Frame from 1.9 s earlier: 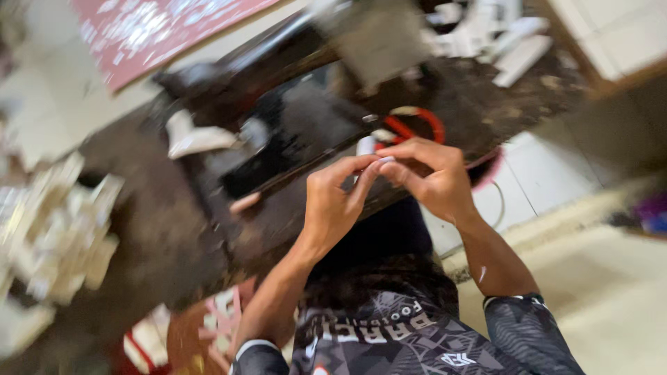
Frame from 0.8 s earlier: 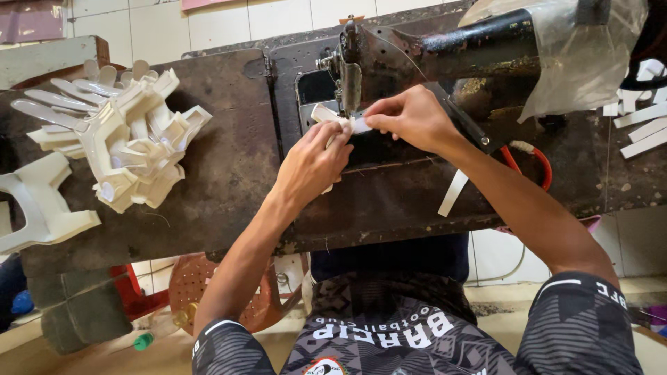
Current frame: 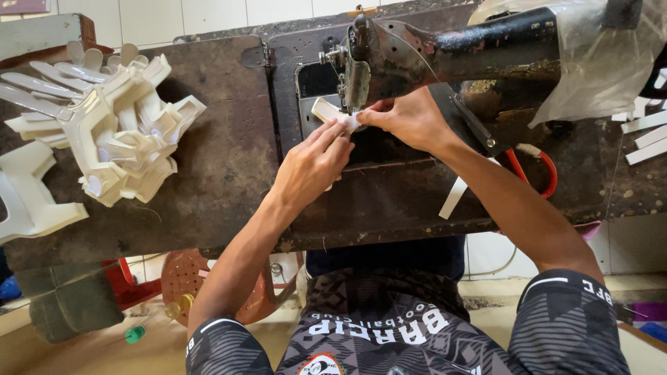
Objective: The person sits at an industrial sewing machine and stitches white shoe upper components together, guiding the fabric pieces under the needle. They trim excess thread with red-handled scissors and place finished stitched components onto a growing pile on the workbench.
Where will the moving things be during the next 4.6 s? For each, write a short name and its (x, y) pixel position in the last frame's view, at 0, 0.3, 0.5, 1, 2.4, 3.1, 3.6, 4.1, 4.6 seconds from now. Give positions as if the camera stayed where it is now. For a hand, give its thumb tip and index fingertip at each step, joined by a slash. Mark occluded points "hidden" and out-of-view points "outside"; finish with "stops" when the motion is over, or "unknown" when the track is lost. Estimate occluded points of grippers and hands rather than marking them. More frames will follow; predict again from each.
white Y-shaped shoe upper piece: (333, 118) (329, 110) (329, 108) (329, 108) (377, 146) (373, 114) (367, 112) (332, 89) (317, 115)
left hand: (349, 148)/(346, 134) (343, 145)/(355, 117) (341, 145)/(355, 116) (338, 142)/(348, 119) (356, 141)/(349, 123) (351, 142)/(333, 110) (354, 139)/(336, 116) (337, 122)/(336, 105) (340, 134)/(330, 108)
right hand: (360, 114)/(364, 110) (428, 127)/(445, 120) (613, 34)/(632, 28) (463, 125)/(458, 111) (381, 90)/(373, 82) (379, 92)/(372, 88) (378, 91)/(370, 85) (378, 87)/(365, 79) (377, 96)/(370, 89)

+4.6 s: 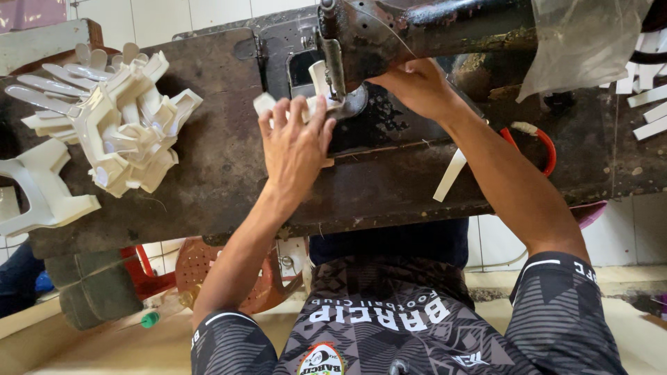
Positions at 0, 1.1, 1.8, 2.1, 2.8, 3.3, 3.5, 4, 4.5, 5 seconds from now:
white Y-shaped shoe upper piece: (307, 102) (364, 123) (365, 118) (361, 131) (306, 164) (302, 137) (280, 127) (296, 104) (304, 103) (302, 103)
white strap with rounded end: (450, 174) (450, 174) (450, 174) (450, 174) (450, 174) (454, 186) (436, 187) (384, 105) (370, 99) (368, 100)
small white fastener tab: hidden hidden (334, 105) (330, 115) (278, 141) (267, 120) (272, 119) (271, 95) (277, 87) (276, 87)
left hand: (332, 121)/(321, 95) (336, 107)/(316, 103) (334, 114)/(321, 121) (328, 125)/(319, 131) (274, 148)/(269, 165) (272, 125)/(253, 119) (343, 138)/(336, 125) (343, 138)/(337, 114) (339, 139)/(335, 124) (339, 138)/(335, 124)
right hand: (369, 81)/(361, 74) (586, 11)/outside (497, 73)/(502, 56) outside (601, 57)/(617, 50) (436, 216)/(453, 190) (450, 199)/(452, 171) (387, 104)/(384, 97) (370, 96)/(375, 102) (367, 96)/(372, 102)

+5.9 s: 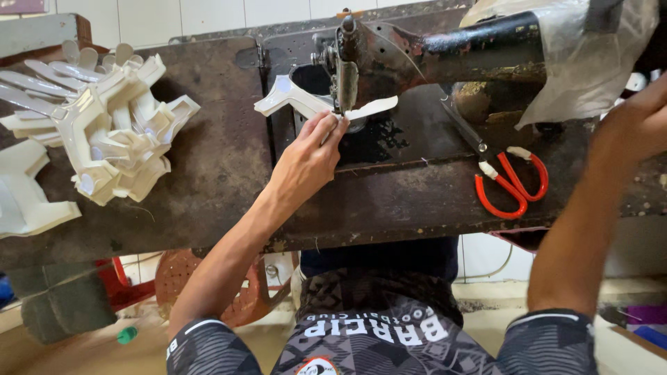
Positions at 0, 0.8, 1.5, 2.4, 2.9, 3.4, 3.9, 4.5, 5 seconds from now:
white Y-shaped shoe upper piece: (306, 103) (308, 88) (306, 87) (315, 95) (345, 132) (347, 127) (348, 122) (375, 142) (371, 139)
white strap with rounded end: (372, 107) (364, 117) (359, 112) (373, 105) hidden hidden hidden (308, 117) hidden
small white fastener tab: (282, 83) (295, 66) (288, 67) (290, 65) hidden hidden hidden (389, 163) (383, 163)
left hand: (332, 155)/(339, 124) (327, 139)/(336, 120) (329, 135)/(333, 121) (323, 111)/(321, 101) (328, 172)/(340, 125) (329, 139)/(336, 120) (330, 135)/(337, 119) (354, 145)/(351, 134) (324, 121)/(325, 111)
right hand: (613, 53)/(617, 49) (378, 118)/(387, 117) (377, 116)/(367, 109) (373, 90)/(383, 90) (378, 92)/(378, 97) (375, 95)/(389, 117) (371, 92)/(372, 102) (372, 90)/(368, 89) (369, 90)/(373, 99)

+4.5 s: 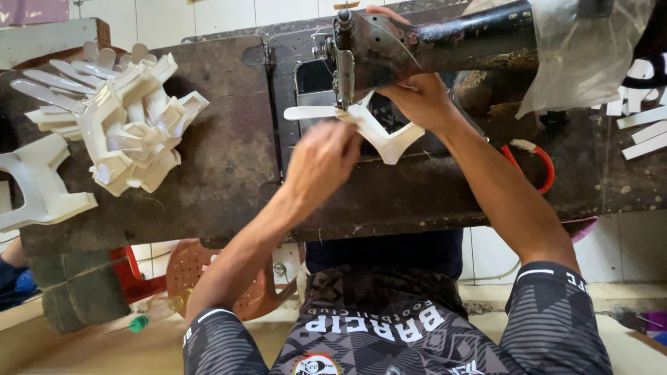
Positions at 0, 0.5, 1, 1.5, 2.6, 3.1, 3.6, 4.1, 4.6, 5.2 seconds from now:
white Y-shaped shoe upper piece: (377, 135) (373, 133) (375, 128) (374, 129) (335, 104) (329, 85) (324, 67) hidden hidden (285, 75)
white strap with rounded end: (313, 112) hidden hidden hidden (345, 144) (346, 134) (344, 118) hidden hidden hidden
left hand: (356, 138)/(353, 127) (327, 116)/(328, 105) (328, 113)/(327, 107) (327, 111)/(324, 108) (342, 127)/(333, 94) (344, 139)/(331, 94) (344, 132)/(330, 93) (343, 121)/(336, 91) (340, 114)/(341, 91) (336, 123)/(330, 102)
right hand: (374, 85)/(370, 84) (372, 85)/(376, 94) (372, 84)/(371, 89) (368, 80)/(364, 79) (368, 118)/(366, 112) (365, 135)/(357, 119) (366, 133)/(358, 120) (373, 95)/(379, 87) (377, 84)/(368, 80) (375, 92)/(370, 89)

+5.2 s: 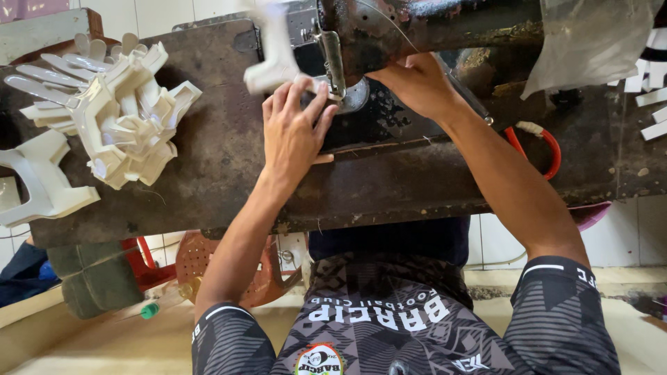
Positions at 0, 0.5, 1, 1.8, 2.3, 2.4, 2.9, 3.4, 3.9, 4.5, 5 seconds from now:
white Y-shaped shoe upper piece: (277, 60) (260, 131) (339, 165) (353, 131) (350, 120) (348, 120) (334, 113) (320, 92) (308, 76) (304, 89) (307, 96)
white strap with rounded end: hidden (333, 102) (338, 114) (341, 106) (341, 102) hidden hidden hidden hidden (308, 15) (294, 31)
left hand: (333, 109)/(326, 87) (350, 129)/(327, 100) (344, 147)/(339, 127) (348, 131)/(344, 110) (338, 127)/(343, 108) (335, 125)/(340, 108) (353, 126)/(330, 97) (336, 116)/(319, 86) (332, 97)/(316, 70) (321, 39)/(322, 42) (296, 26)/(306, 26)
right hand: (374, 75)/(368, 72) (372, 75)/(368, 78) (366, 91)/(366, 84) (363, 119)/(351, 105) (364, 113)/(352, 101) (365, 114)/(351, 102) (369, 114)/(351, 101) (370, 114)/(355, 101) (651, 25)/(635, 19) (576, 62)/(584, 55) (357, 177)/(359, 160)

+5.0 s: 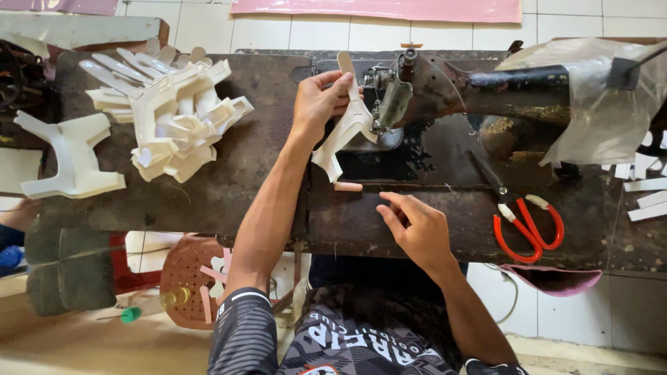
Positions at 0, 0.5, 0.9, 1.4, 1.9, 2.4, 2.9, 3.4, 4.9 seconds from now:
white Y-shaped shoe upper piece: (344, 130) (345, 126) (346, 122) (348, 115) (353, 115) (360, 114) (347, 119) (337, 123) (337, 123)
white strap with rounded end: (347, 75) (352, 94) (355, 106) (364, 91) (367, 78) (371, 64) (369, 72) stops
white Y-shaped shoe upper piece: (73, 158) (73, 158) (73, 158) (73, 158) (73, 158) (73, 158) (73, 158) (73, 158) (454, 212)
left hand: (350, 71)/(356, 73) (345, 101)/(350, 91) (347, 117)/(347, 107) (351, 110)/(338, 85) (355, 75)/(348, 47) (365, 79)/(363, 78) (346, 112)/(333, 84) (67, 169)/(24, 171) (432, 227)/(429, 219)
right hand: (380, 209)/(384, 194) (383, 209)/(386, 198) (383, 209)/(385, 198) (382, 207)/(386, 194) (382, 207)/(386, 194) (383, 186)/(391, 158) (377, 180)/(387, 149) (311, 215)/(308, 191) (454, 228)/(452, 213)

